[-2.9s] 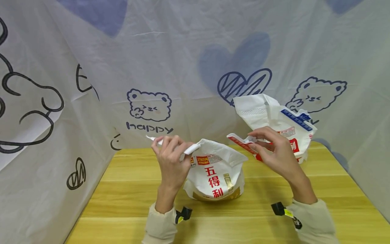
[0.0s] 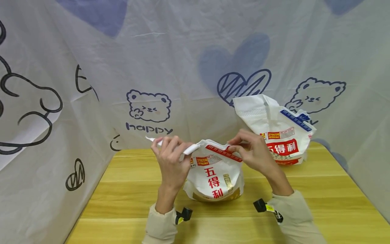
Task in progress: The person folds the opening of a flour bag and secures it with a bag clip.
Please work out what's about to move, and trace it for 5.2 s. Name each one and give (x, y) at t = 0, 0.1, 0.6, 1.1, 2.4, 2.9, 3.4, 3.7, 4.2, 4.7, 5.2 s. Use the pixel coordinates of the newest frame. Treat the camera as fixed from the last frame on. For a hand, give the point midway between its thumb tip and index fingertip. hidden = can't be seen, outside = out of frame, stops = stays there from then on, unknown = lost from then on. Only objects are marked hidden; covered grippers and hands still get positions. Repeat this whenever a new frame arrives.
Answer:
white flour bag with gold base: (212, 173) (212, 173) (212, 173) (213, 172) (211, 172) (211, 172) (210, 171) (210, 171) (210, 169) (210, 161) (211, 153)
red and white bag clip: (224, 151) (224, 151) (223, 152) (223, 150) (225, 149) (225, 149) (225, 150) (225, 150) (224, 147) (224, 141) (225, 134)
left hand: (191, 144) (191, 144) (191, 144) (191, 143) (188, 158) (201, 176) (207, 187) (206, 186) (206, 184) (205, 177) (207, 167)
right hand: (227, 146) (227, 146) (226, 148) (225, 147) (235, 158) (230, 176) (226, 188) (224, 187) (223, 183) (222, 177) (223, 167)

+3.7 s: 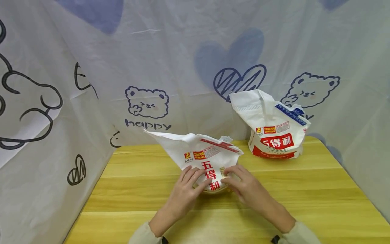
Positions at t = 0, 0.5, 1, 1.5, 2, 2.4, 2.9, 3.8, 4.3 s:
white flour bag with gold base: (207, 165) (207, 163) (207, 156) (208, 148) (209, 141) (210, 139) (210, 135) stops
red and white bag clip: (221, 144) (221, 142) (221, 136) (222, 129) (222, 124) (223, 122) (222, 119) stops
left hand: (203, 180) (203, 178) (202, 171) (205, 162) (206, 156) (206, 155) (206, 151) stops
right hand: (221, 180) (220, 177) (219, 171) (220, 162) (220, 156) (220, 154) (220, 151) stops

